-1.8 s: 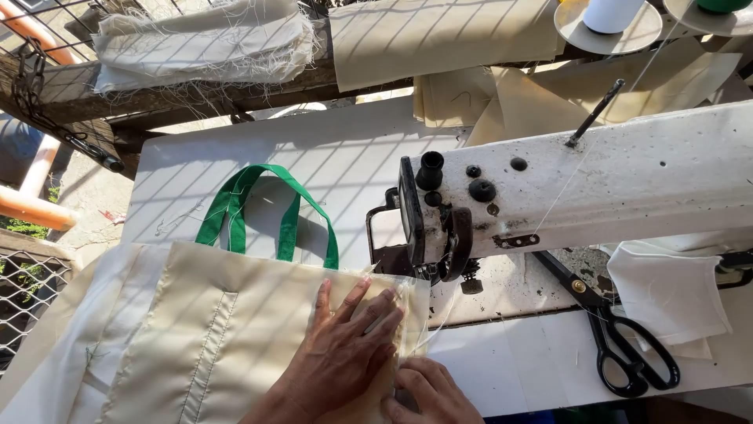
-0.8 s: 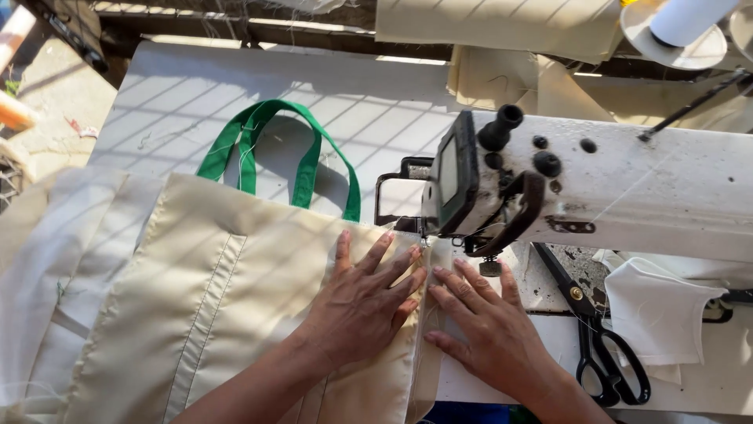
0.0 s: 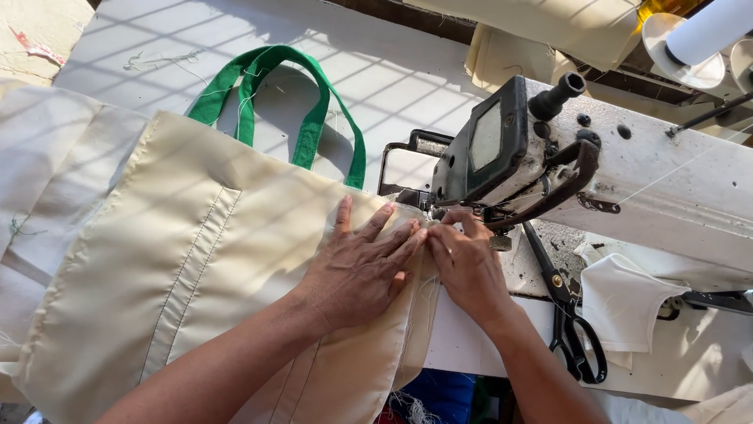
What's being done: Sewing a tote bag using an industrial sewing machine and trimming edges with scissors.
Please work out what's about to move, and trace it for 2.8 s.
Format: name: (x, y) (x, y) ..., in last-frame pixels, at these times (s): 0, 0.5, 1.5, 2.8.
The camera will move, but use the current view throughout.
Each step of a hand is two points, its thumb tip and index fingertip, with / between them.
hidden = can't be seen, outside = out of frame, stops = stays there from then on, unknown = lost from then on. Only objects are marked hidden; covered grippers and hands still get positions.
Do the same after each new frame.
cream tote bag with green handles and white panel: (229, 261) (225, 266) (236, 265) (279, 265)
left hand: (406, 275)/(419, 237) (410, 276)/(420, 240) (368, 259)/(368, 266) (318, 241)/(324, 240)
right hand: (431, 235)/(427, 237) (424, 275)/(428, 252) (429, 286)/(428, 273) (428, 289)/(427, 255)

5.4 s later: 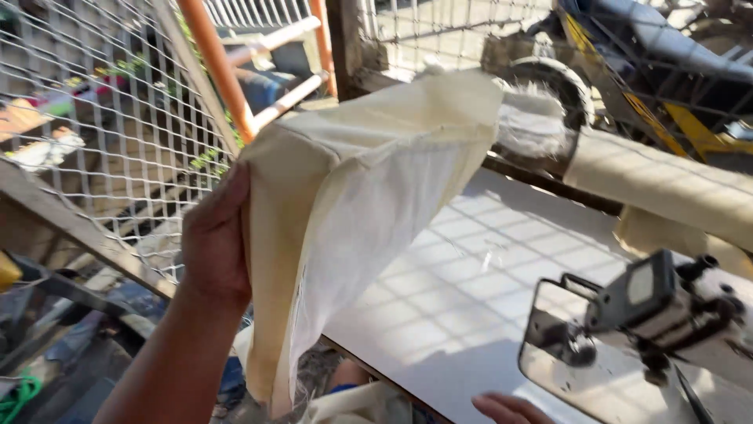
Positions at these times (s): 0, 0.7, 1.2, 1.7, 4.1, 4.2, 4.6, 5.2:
cream tote bag with green handles and white panel: (353, 206) (253, 230) (359, 211) (384, 297) (430, 250) (415, 257) (400, 264) (392, 268)
left hand: (247, 170)/(287, 149) (237, 101)/(224, 127) (497, 267)/(484, 283) (396, 255)/(393, 251) (492, 321)/(492, 297) (465, 344)/(482, 306) (442, 359)/(469, 324) (552, 370)/(568, 358)

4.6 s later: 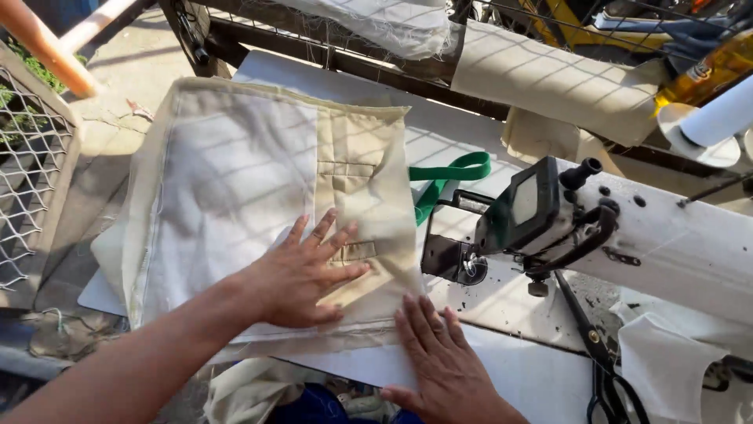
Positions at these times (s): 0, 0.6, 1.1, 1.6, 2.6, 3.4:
cream tote bag with green handles and white panel: (277, 218) (267, 225) (281, 218) (281, 229) (288, 238) (288, 233)
black tailor's scissors: (600, 353) (600, 353) (600, 353) (600, 353) (600, 353) (594, 384)
left hand: (344, 317)/(370, 269) (457, 299)/(471, 281) (359, 358)/(355, 331) (332, 397)/(342, 351) (383, 357)/(391, 353) (387, 337)/(388, 333)
right hand: (382, 399)/(398, 313) (463, 301)/(465, 296) (443, 346)/(439, 332) (397, 376)/(401, 343) (454, 373)/(458, 349) outside/(637, 387)

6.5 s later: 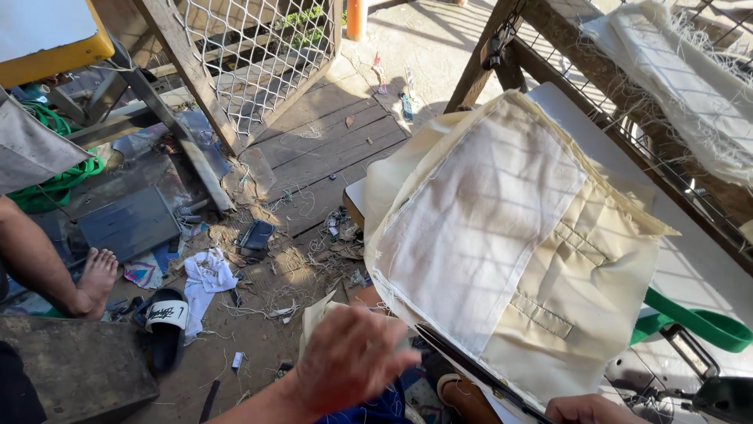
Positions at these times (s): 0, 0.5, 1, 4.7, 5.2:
cream tote bag with green handles and white panel: (512, 241) (514, 239) (517, 238) (450, 250) (463, 233)
black tailor's scissors: hidden hidden (467, 357) hidden outside
left hand: (421, 358)/(400, 328) (387, 297)/(379, 300) (380, 299)/(374, 302) (260, 105)/(260, 116) (470, 375)/(472, 360)

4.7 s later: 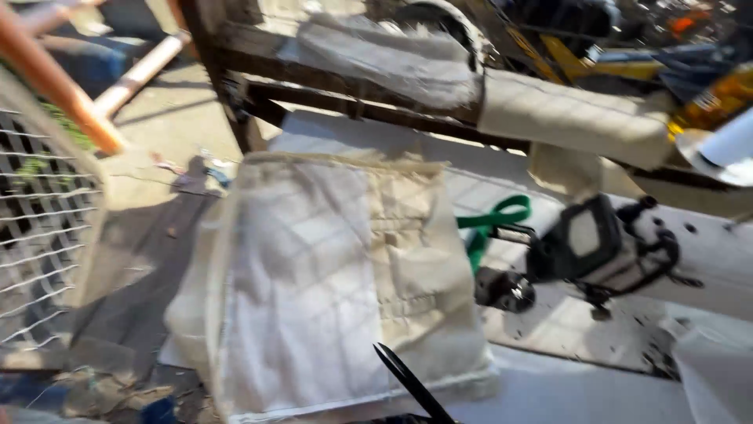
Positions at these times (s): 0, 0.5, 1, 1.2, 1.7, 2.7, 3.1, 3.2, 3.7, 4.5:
cream tote bag with green handles and white panel: (341, 289) (332, 276) (339, 274) (331, 273) (315, 277) (314, 282) (327, 274) (328, 277) (330, 273) (322, 276)
black tailor's scissors: hidden (697, 382) (699, 358) stops
left hand: (21, 339)/(35, 346) (407, 413)/(399, 399) (420, 390)/(411, 398) (416, 384)/(414, 389) (450, 402)/(451, 383) (456, 391)/(453, 374) (462, 388)/(458, 377) (459, 386)/(453, 384) (458, 390)/(451, 377) (453, 391)/(446, 390)

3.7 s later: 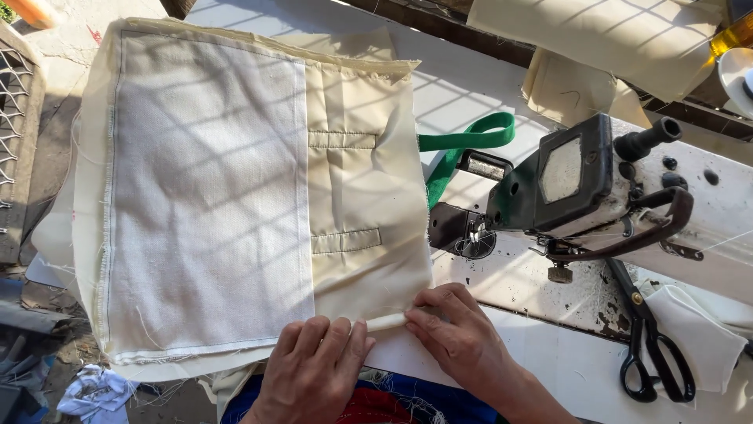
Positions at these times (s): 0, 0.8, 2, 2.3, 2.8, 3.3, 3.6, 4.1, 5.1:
cream tote bag with green handles and white panel: (265, 188) (258, 192) (245, 224) (235, 226) (230, 198) (239, 194) (243, 217) (228, 256) (260, 306)
left hand: (366, 334)/(362, 320) (366, 332)/(361, 329) (356, 322)/(352, 314) (379, 315)/(395, 322) (353, 311)/(404, 327) (373, 326)/(412, 316) (437, 313)/(463, 288) (443, 322)/(461, 294) (464, 303)/(465, 275)
right hand: (406, 322)/(407, 312) (418, 321)/(423, 316) (411, 313)/(447, 322) (412, 315)/(456, 318) (422, 317)/(458, 315) (463, 289)/(493, 300) (504, 287)/(509, 280) (532, 260)/(540, 234) (463, 292)/(471, 271)

